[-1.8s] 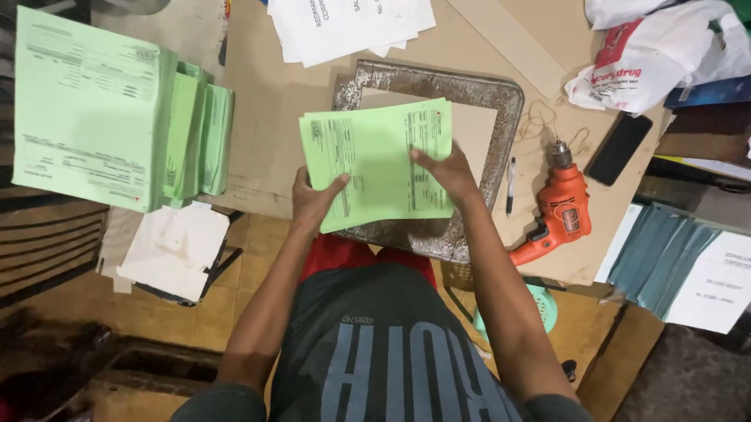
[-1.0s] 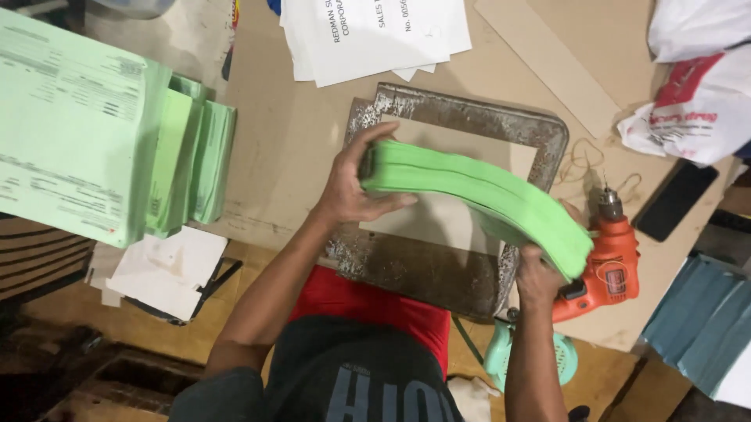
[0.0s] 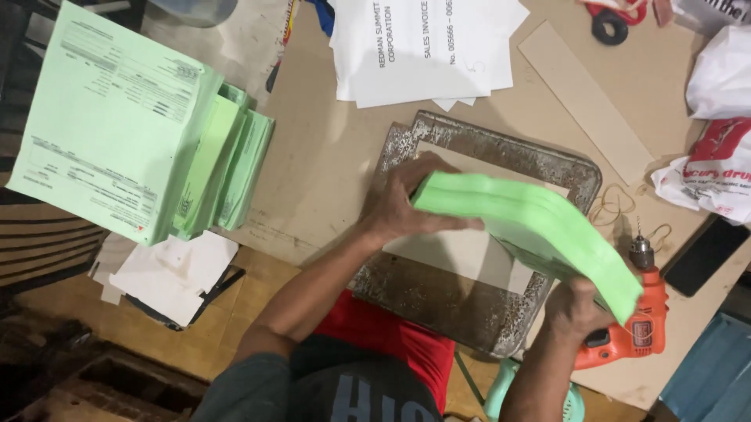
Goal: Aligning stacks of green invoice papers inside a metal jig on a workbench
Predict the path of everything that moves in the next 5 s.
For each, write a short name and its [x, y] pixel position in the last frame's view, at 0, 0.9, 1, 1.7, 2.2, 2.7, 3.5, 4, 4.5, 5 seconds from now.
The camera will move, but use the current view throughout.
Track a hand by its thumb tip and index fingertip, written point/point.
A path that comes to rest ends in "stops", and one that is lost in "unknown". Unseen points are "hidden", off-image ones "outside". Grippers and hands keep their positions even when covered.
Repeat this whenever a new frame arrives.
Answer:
thick stack of green invoices: [528, 223] [513, 232] [511, 234] [514, 231] [517, 234] [510, 240] [498, 232] [491, 225] [494, 222] [490, 218]
left hand: [472, 227]/[459, 175] [441, 229]/[447, 183] [442, 230]/[449, 186] [438, 232]/[457, 187] [440, 231]/[456, 188] [440, 248]/[453, 185] [445, 228]/[449, 196] [438, 237]/[420, 162] [431, 228]/[422, 177] [433, 234]/[420, 186]
right hand: [579, 280]/[619, 245] [564, 292]/[615, 270] [569, 302]/[616, 275] [628, 285]/[624, 256] [603, 329]/[644, 263] [550, 291]/[640, 260] [485, 276]/[553, 211] [491, 244]/[516, 212] stops

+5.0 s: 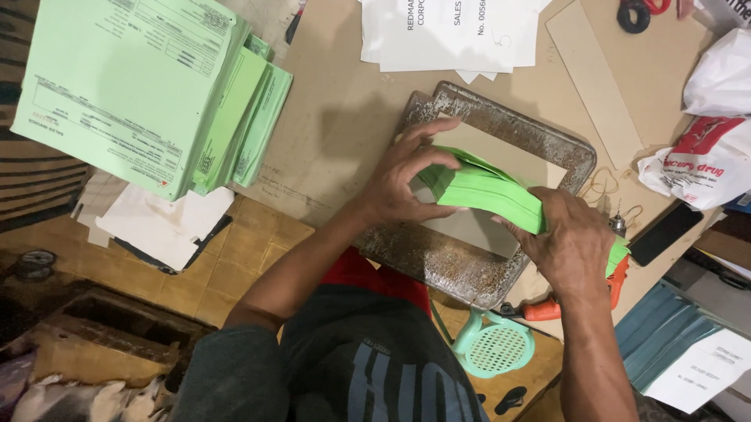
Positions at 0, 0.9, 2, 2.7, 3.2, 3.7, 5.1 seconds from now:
thick stack of green invoices: [512, 202] [509, 199] [519, 203] [491, 211] [486, 216] [493, 222] [557, 243]
left hand: [462, 212]/[456, 169] [441, 173]/[459, 143] [454, 180]/[459, 147] [465, 222]/[456, 190] [455, 259]/[440, 204] [466, 226]/[430, 199] [513, 255]/[517, 193]
right hand: [501, 219]/[530, 194] [498, 218]/[532, 185] [506, 218]/[543, 177] [525, 226]/[525, 235] [497, 258]/[503, 246] [508, 235]/[513, 254] [574, 271]/[634, 246]

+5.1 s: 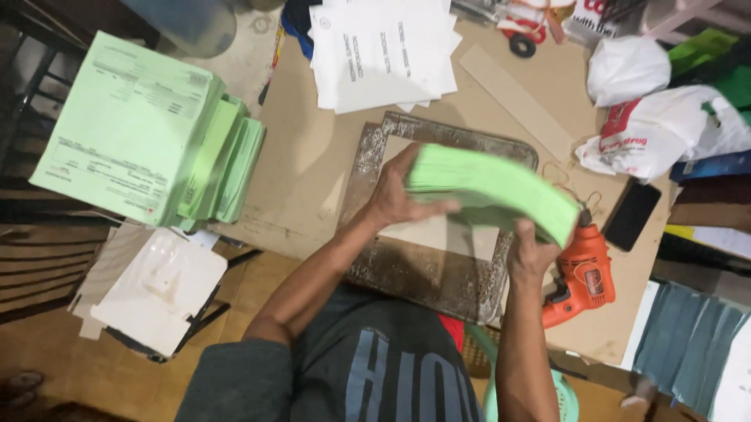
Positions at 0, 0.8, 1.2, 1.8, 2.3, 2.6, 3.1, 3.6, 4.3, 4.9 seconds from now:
thick stack of green invoices: [493, 193] [492, 191] [485, 190] [500, 171] [493, 178] [494, 189] [473, 177] [491, 177] [470, 228] [506, 183]
left hand: [457, 211]/[444, 156] [465, 200]/[448, 132] [447, 195]/[446, 157] [465, 175]/[451, 133] [457, 184]/[442, 145] [444, 206]/[436, 143] [453, 204]/[428, 146] [400, 164]/[348, 107] [433, 209]/[420, 199] [415, 153]/[422, 125]
right hand: [518, 217]/[563, 185] [506, 215]/[545, 187] [489, 211]/[526, 184] [507, 190]/[551, 174] [504, 195]/[562, 183] [502, 232]/[550, 208] [453, 207]/[500, 138] [530, 202]/[569, 186] [508, 229]/[517, 239] [552, 228]/[552, 223]

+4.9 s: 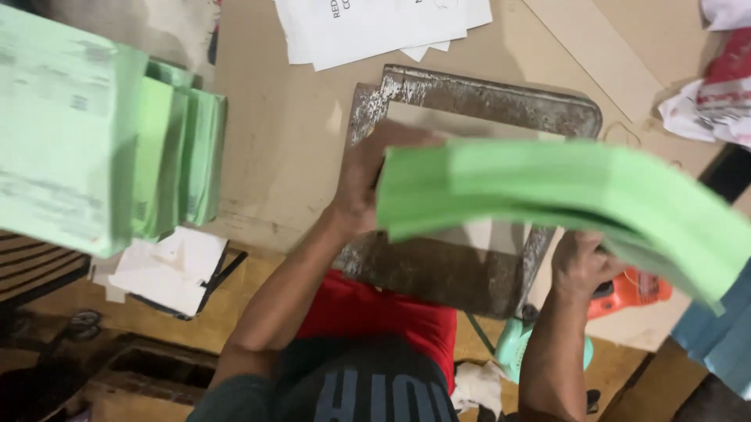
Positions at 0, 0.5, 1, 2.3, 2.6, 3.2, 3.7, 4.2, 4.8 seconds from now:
thick stack of green invoices: [552, 193] [533, 172] [517, 185] [470, 200] [496, 188] [542, 188] [529, 198] [501, 176] [533, 192]
left hand: [414, 193]/[426, 142] [418, 192]/[432, 127] [431, 181]/[426, 130] [419, 203]/[409, 166] [449, 197]/[429, 163] [423, 181]/[447, 131] [432, 182]/[443, 146] [436, 177]/[437, 137] [414, 188]/[420, 137]
right hand: [603, 225]/[605, 223] [620, 201]/[624, 203] [557, 242]/[625, 182] [500, 212]/[523, 221] [497, 197]/[537, 207] [488, 149]/[560, 119] [504, 207]/[629, 122] [519, 219]/[559, 149] [587, 220]/[657, 187]

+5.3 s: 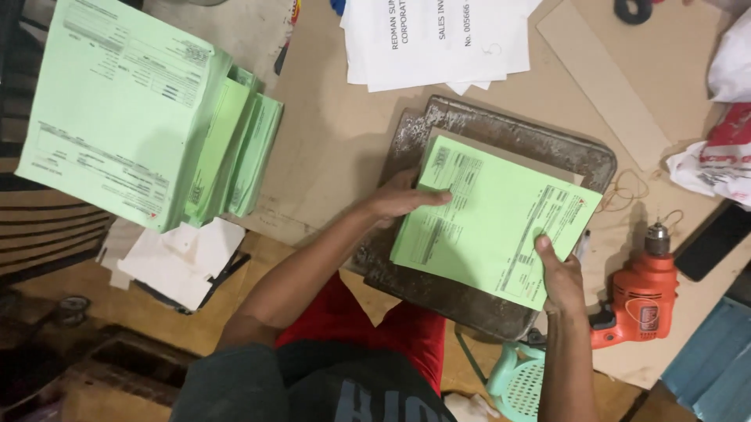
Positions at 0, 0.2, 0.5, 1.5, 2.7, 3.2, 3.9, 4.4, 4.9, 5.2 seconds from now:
thick stack of green invoices: [493, 219] [546, 200] [577, 185] [541, 195] [521, 200] [491, 206] [496, 204] [598, 179] [561, 235] [583, 205]
left hand: [461, 198]/[430, 173] [463, 199]/[463, 157] [457, 176]/[453, 128] [450, 195]/[449, 145] [456, 201]/[456, 153] [436, 197]/[432, 161] [472, 189]/[431, 172] [501, 193]/[483, 154] [472, 175]/[481, 141] [497, 199]/[493, 129]
right hand: [543, 230]/[543, 241] [565, 230]/[567, 236] [579, 217]/[587, 213] [557, 255]/[656, 182] [551, 226]/[575, 240] [522, 246]/[532, 243] [524, 232]/[541, 234] [530, 225]/[559, 223] [539, 220]/[586, 206] [547, 216]/[617, 199]

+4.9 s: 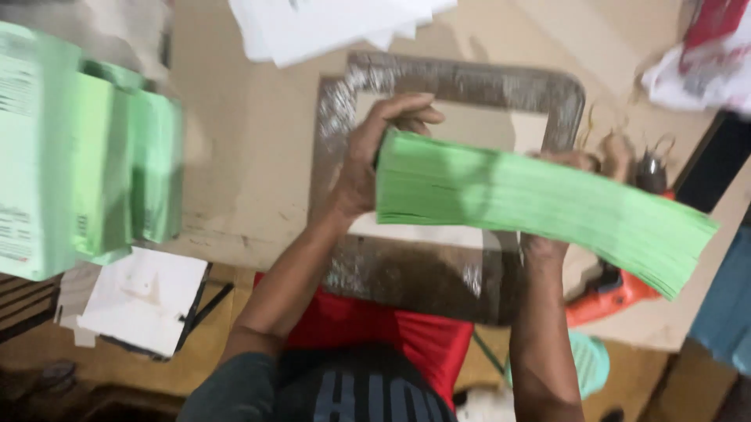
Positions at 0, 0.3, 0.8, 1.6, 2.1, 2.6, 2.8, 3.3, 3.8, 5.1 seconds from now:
thick stack of green invoices: [540, 202] [553, 162] [533, 148] [516, 163] [515, 178] [544, 158] [545, 162] [539, 163] [540, 164] [507, 173]
left hand: [421, 153]/[426, 113] [450, 174]/[424, 92] [441, 174]/[415, 90] [406, 139]/[424, 105] [395, 113]/[420, 110] [434, 159]/[419, 121] [435, 173]/[418, 122] [436, 168]/[428, 124] [422, 177]/[427, 128] [403, 183]/[416, 129]
right hand: [517, 190]/[565, 165] [521, 183]/[594, 150] [508, 185]/[552, 166] [560, 199]/[648, 129] [549, 173]/[585, 139] [592, 180]/[584, 140] [580, 183]/[585, 138] [559, 171]/[570, 147] [566, 170]/[578, 154] [550, 186]/[564, 194]

